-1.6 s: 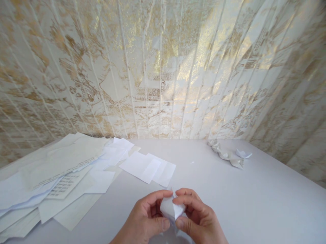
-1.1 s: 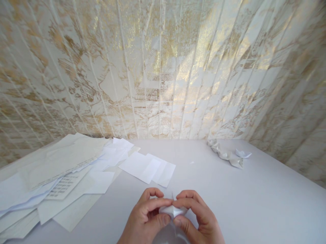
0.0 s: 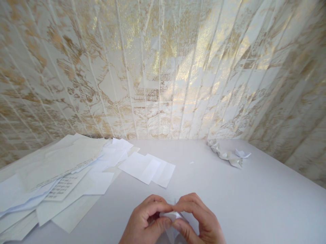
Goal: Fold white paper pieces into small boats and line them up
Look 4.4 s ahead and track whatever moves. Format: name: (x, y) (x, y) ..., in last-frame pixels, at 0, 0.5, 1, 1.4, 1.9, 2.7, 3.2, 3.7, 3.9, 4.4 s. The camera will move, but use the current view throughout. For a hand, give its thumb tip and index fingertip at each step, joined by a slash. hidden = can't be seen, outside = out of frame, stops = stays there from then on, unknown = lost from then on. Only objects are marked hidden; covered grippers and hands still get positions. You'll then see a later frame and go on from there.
small folded white paper: (173, 216) (167, 213) (162, 212) (163, 213) (170, 211) (172, 214) (167, 205) (165, 214) (166, 219) (167, 218)
left hand: (174, 217)/(175, 214) (172, 220)/(167, 204) (172, 220)/(167, 201) (171, 219)/(166, 196) (171, 227)/(171, 202) (171, 220)/(170, 224) (172, 208)/(163, 213) (177, 227)/(164, 214) (177, 230)/(165, 216) (178, 228)/(168, 210)
right hand: (175, 222)/(172, 212) (174, 223)/(173, 214) (176, 217)/(173, 223) (176, 218)/(173, 221) (180, 199)/(182, 208) (179, 208)/(181, 212) (179, 210)/(174, 209) (170, 219)/(174, 224) (169, 219)/(175, 225) (173, 212)/(177, 229)

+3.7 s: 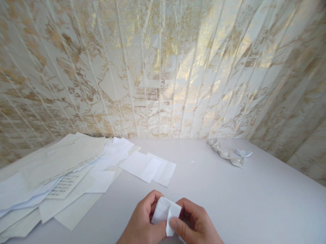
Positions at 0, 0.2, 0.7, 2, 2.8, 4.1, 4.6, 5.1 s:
small folded white paper: (166, 213) (167, 217) (167, 216) (168, 220) (168, 220) (168, 218) (171, 209) (170, 219)
left hand: (178, 225)/(165, 213) (177, 228)/(166, 214) (179, 226)/(168, 209) (171, 208)/(161, 218) (167, 213)/(157, 217) (172, 213)/(160, 231) (169, 205)/(162, 219) (177, 221)/(167, 229)
right hand: (170, 217)/(174, 223) (170, 217)/(176, 223) (174, 211)/(177, 227) (173, 216)/(165, 228) (175, 217)/(180, 232) (173, 217)/(179, 234) (175, 209)/(181, 223) (175, 214)/(184, 232)

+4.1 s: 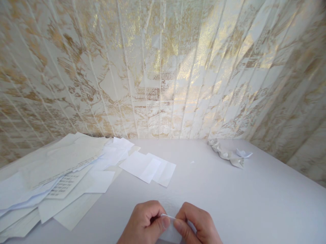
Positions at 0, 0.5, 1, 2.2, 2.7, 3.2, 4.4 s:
small folded white paper: (169, 218) (171, 209) (170, 220) (179, 227) (178, 219) (172, 205) (170, 210)
left hand: (173, 214)/(160, 232) (169, 206)/(162, 219) (177, 222)/(167, 230) (170, 220)/(180, 218) (170, 216)/(176, 211) (165, 204)/(169, 205) (165, 200)/(159, 203)
right hand: (173, 217)/(179, 235) (176, 209)/(181, 224) (175, 215)/(185, 233) (179, 202)/(188, 221) (183, 201)/(177, 202) (180, 208)/(173, 204) (179, 204)/(181, 213)

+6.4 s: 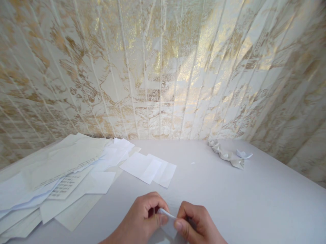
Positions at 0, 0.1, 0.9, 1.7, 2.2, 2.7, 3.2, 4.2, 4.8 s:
small folded white paper: (169, 217) (168, 209) (172, 211) (171, 205) (171, 207) (172, 207) (166, 209) (169, 215) (172, 207)
left hand: (170, 216)/(167, 220) (168, 208)/(164, 212) (169, 216)/(172, 218) (170, 207)/(158, 217) (170, 211)/(156, 219) (171, 211)/(155, 215) (172, 215)/(168, 222) (172, 223)/(155, 221) (168, 205)/(167, 211)
right hand: (174, 220)/(184, 229) (177, 227)/(179, 222) (184, 217)/(174, 219) (176, 207)/(183, 218) (177, 208)/(185, 221) (176, 212)/(186, 224) (173, 212)/(181, 218) (177, 222)/(182, 227) (178, 212)/(179, 222)

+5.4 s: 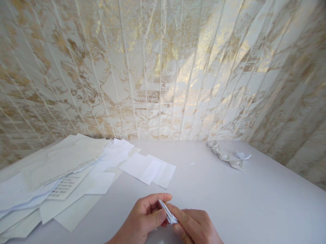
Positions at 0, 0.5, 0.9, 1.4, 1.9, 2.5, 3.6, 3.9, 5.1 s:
small folded white paper: (168, 213) (166, 221) (164, 219) (165, 224) (167, 228) (171, 222) (167, 210) (167, 208) (165, 215)
left hand: (168, 210)/(170, 199) (171, 210)/(170, 199) (167, 212)/(169, 200) (164, 216)/(168, 208) (165, 224)/(171, 219) (169, 234)/(168, 220) (171, 229)/(167, 202) (168, 214)/(169, 204) (171, 224)/(158, 226)
right hand: (176, 230)/(166, 203) (172, 242)/(161, 209) (175, 231)/(169, 222) (169, 238)/(171, 224) (170, 233)/(177, 228) (179, 219)/(177, 213) (176, 217)/(175, 210) (173, 216)/(172, 207) (169, 217)/(173, 227)

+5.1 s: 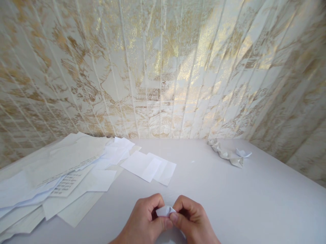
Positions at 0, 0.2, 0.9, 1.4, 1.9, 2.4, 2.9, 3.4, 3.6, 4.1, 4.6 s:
left hand: (172, 220)/(159, 222) (171, 209)/(166, 213) (172, 215)/(174, 215) (172, 213)/(171, 206) (169, 207)/(168, 196) (165, 210)/(168, 194) (168, 205)/(166, 205) (169, 206)/(168, 196) (167, 206)/(172, 195) (160, 209)/(169, 195) (165, 210)/(170, 211)
right hand: (170, 214)/(174, 222) (169, 206)/(170, 215) (172, 212)/(172, 212) (173, 210)/(172, 208) (173, 209)/(172, 208) (175, 212)/(170, 210) (177, 212)/(172, 210) (175, 214)/(173, 208) (172, 210)/(170, 204) (173, 209)/(173, 208) (176, 213)/(176, 210)

